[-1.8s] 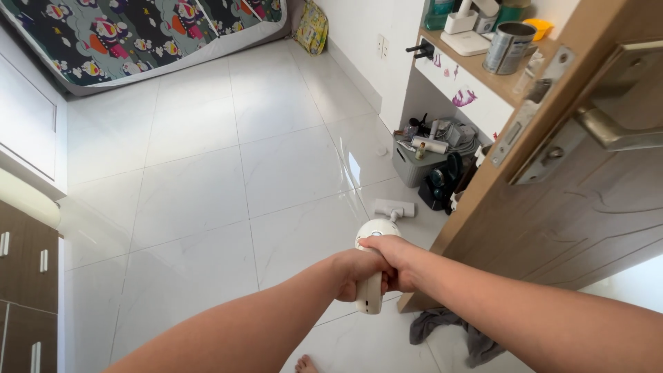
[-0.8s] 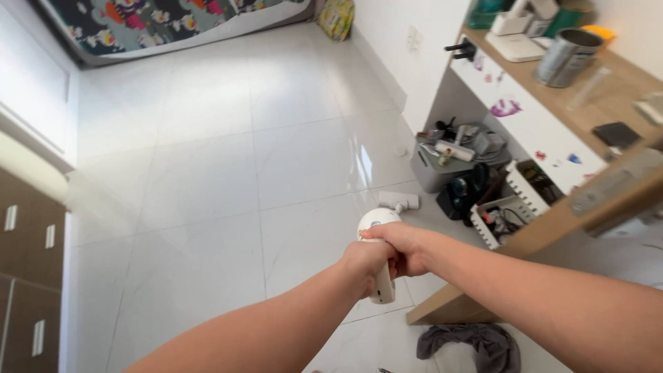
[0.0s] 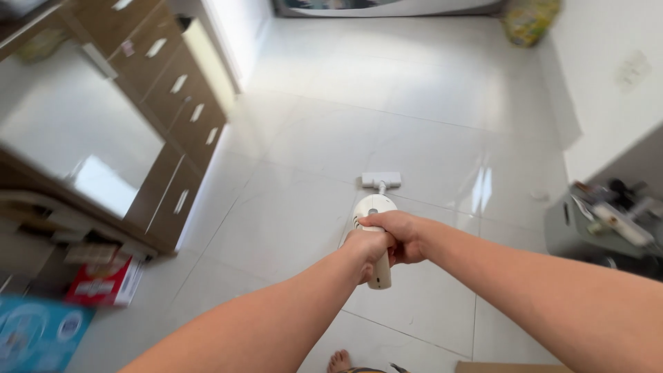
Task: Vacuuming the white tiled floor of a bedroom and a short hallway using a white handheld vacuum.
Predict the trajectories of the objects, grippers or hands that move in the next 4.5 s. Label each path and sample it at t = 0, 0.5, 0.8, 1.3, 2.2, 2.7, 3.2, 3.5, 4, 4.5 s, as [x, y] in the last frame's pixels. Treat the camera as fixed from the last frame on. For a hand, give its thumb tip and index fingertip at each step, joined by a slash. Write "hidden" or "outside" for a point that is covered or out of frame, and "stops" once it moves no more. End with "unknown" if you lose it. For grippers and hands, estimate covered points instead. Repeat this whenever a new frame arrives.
white handheld stick vacuum: [375, 208] [364, 245] [347, 278] [264, 317] outside outside outside outside outside outside
left hand: [394, 241]/[390, 247] [387, 283]/[383, 291] [372, 317]/[367, 319] [299, 348]/[297, 352] outside outside [98, 362]/[105, 371] outside outside outside
right hand: [360, 220]/[364, 233] [350, 265]/[360, 274] [331, 301]/[342, 311] [253, 351]/[270, 351] outside outside outside outside outside outside

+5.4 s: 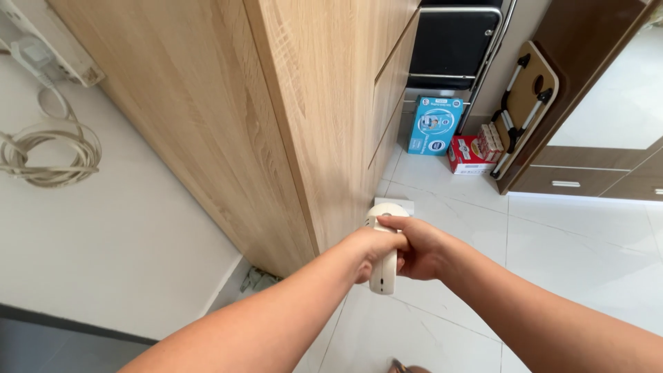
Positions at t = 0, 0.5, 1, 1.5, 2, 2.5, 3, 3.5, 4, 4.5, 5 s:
white handheld stick vacuum: [385, 213] [398, 191] [391, 200] [375, 248] [364, 300] outside outside outside outside outside outside
left hand: [409, 246]/[407, 248] [415, 223]/[411, 226] [406, 232]/[403, 238] [386, 291]/[381, 300] [373, 357]/[368, 366] outside outside outside outside outside outside
right hand: [382, 216]/[377, 234] [398, 191]/[385, 204] [389, 200]/[379, 219] [377, 249]/[363, 269] [367, 302]/[350, 321] outside outside outside outside outside outside

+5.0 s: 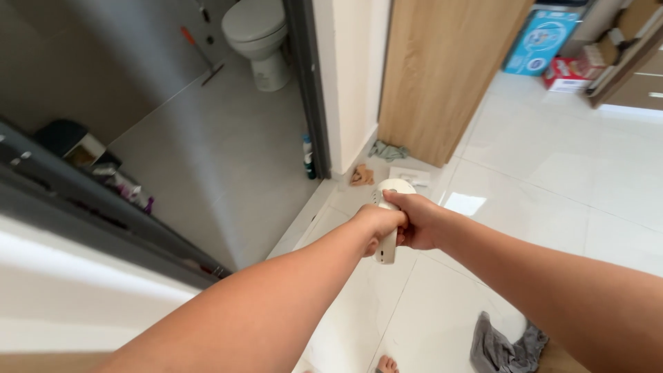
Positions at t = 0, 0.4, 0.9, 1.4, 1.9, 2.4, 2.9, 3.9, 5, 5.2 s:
white handheld stick vacuum: [394, 190] [386, 205] [344, 242] [338, 287] [309, 318] [326, 346] [298, 350] outside outside outside
left hand: [405, 223]/[404, 228] [397, 240]/[396, 245] [351, 282]/[350, 289] [345, 336]/[341, 347] [318, 372]/outside outside outside outside outside outside
right hand: [386, 190]/[381, 209] [375, 206]/[375, 225] [331, 243]/[332, 265] [329, 286]/[327, 305] [300, 318]/[298, 338] [314, 347]/[310, 365] [295, 340]/[287, 364] outside outside outside

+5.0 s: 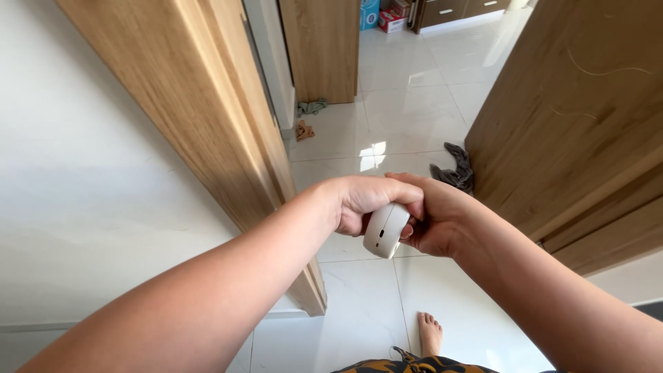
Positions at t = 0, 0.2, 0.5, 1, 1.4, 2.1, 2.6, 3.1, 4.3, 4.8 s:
white handheld stick vacuum: [386, 226] [416, 233] [445, 218] [387, 204] [368, 169] [355, 126] [298, 125] [321, 107] [390, 67] [414, 57]
left hand: [420, 211]/[416, 214] [450, 223]/[445, 225] [467, 244]/[464, 245] [430, 235]/[425, 233] [399, 196]/[393, 196] [375, 130]/[377, 134] [320, 104]/[320, 109] [342, 91]/[339, 98] [397, 85]/[398, 91] [419, 75]/[417, 83]
right hand: [391, 173]/[384, 193] [422, 184]/[414, 204] [437, 204]/[429, 219] [395, 206]/[385, 221] [364, 178]/[360, 190] [346, 117]/[343, 131] [297, 85]/[291, 105] [326, 73]/[320, 90] [382, 65]/[378, 78] [409, 55]/[401, 69]

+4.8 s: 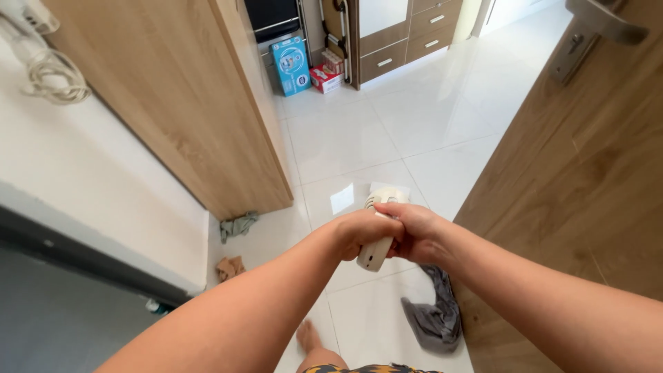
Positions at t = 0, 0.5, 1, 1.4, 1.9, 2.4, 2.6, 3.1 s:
white handheld stick vacuum: [385, 203] [366, 156] [371, 119] [391, 116] [436, 102] [482, 101] [500, 99] [535, 76]
left hand: [401, 235]/[399, 241] [361, 187]/[361, 193] [357, 141]/[358, 146] [371, 139]/[370, 142] [415, 124]/[413, 127] [461, 123]/[458, 128] [479, 121]/[478, 127] [507, 93]/[507, 99]
right hand: [378, 201]/[370, 217] [351, 155]/[344, 169] [361, 117]/[357, 130] [380, 113]/[373, 127] [422, 99]/[415, 112] [469, 97]/[460, 109] [489, 96]/[478, 106] [524, 73]/[511, 81]

